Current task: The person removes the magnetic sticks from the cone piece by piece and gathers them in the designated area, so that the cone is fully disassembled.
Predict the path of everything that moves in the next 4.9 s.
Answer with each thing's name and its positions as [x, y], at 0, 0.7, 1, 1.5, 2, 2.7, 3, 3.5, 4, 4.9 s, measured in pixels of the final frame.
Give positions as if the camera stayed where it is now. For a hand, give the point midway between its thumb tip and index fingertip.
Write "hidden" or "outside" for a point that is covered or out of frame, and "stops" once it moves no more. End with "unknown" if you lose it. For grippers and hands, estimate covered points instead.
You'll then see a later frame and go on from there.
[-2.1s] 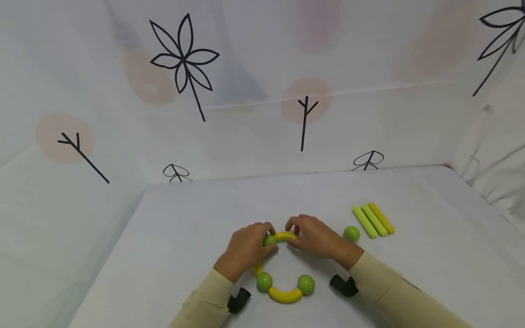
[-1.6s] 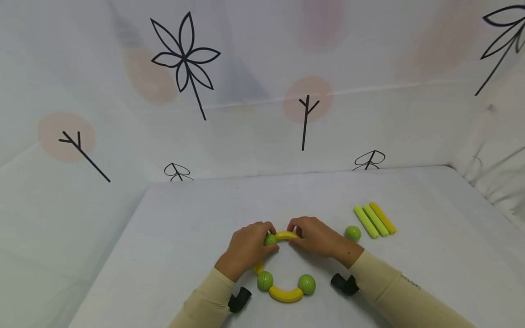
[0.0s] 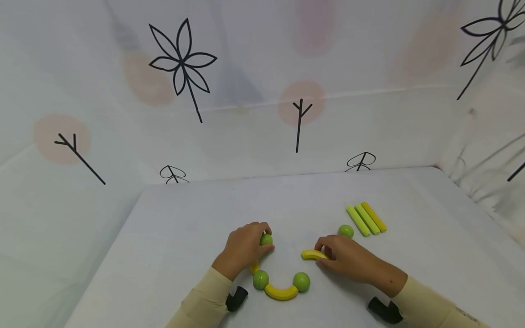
green magnetic ball: [301, 282] [301, 282] [301, 282] [301, 282] [302, 281] [302, 280] [302, 279] [314, 242] [334, 213] [334, 214]
left hand: [279, 244] [279, 237] [285, 248] [293, 292] [289, 300] stops
right hand: [324, 262] [321, 254] [314, 263] [309, 278] [307, 287] [306, 286] [306, 285] [319, 246] [341, 216] [342, 215]

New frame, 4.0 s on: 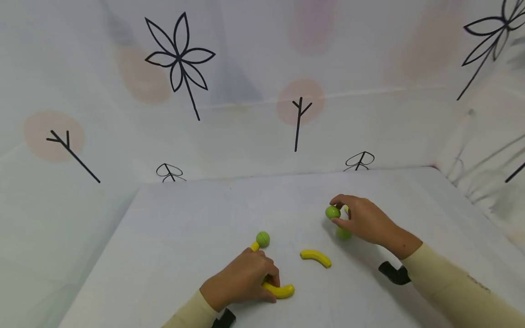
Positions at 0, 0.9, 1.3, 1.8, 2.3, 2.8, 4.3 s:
left hand: [284, 299] [285, 298] [285, 297] [281, 286] [272, 284] stops
right hand: [340, 216] [341, 215] [343, 211] [321, 244] [296, 286] [291, 297] [290, 293]

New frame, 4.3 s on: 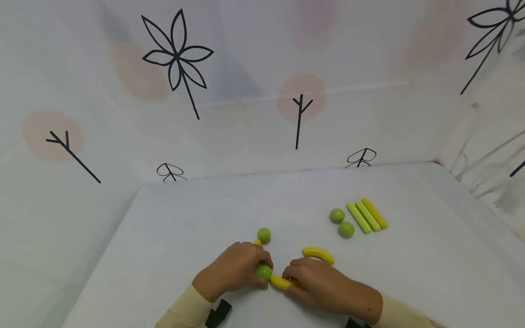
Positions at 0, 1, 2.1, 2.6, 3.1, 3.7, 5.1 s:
curved yellow magnetic stick: [283, 284] [311, 263] [316, 242] [316, 243] stops
curved yellow magnetic stick: [257, 242] [257, 242] [257, 242] [257, 242] [257, 242] [257, 242] [265, 262]
green magnetic ball: [263, 272] [264, 272] [264, 271] [265, 271] [265, 271] [266, 271] [280, 274]
left hand: [277, 282] [277, 282] [277, 282] [278, 281] [279, 280] [274, 272] [277, 271]
right hand: [292, 291] [318, 270] [320, 243] [321, 244] [322, 246] [309, 253] [282, 280]

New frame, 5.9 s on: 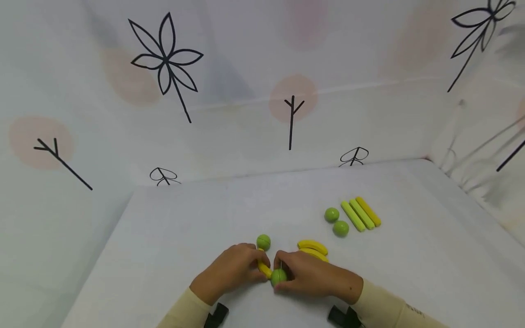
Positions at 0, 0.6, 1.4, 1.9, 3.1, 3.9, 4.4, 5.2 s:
curved yellow magnetic stick: [262, 265] [265, 267] [261, 273] [266, 272] [270, 271] [268, 271] [268, 274] [272, 266]
green magnetic ball: [279, 278] [283, 282] [310, 218] [315, 224] stops
green magnetic ball: [263, 242] [264, 243] [267, 247] [269, 247] [277, 247] [281, 257] [287, 258] [293, 252]
left hand: [275, 276] [275, 278] [273, 283] [277, 275] [274, 262] [273, 266] [279, 267] [280, 264]
right hand: [281, 283] [287, 287] [316, 222] [322, 226] [292, 250] [289, 260] [290, 261] [296, 254]

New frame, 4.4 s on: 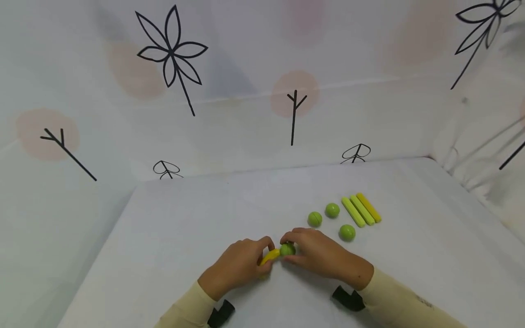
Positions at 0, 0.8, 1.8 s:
green magnetic ball: [287, 250] [293, 245] [315, 203]
right hand: [290, 255] [296, 247] [320, 203]

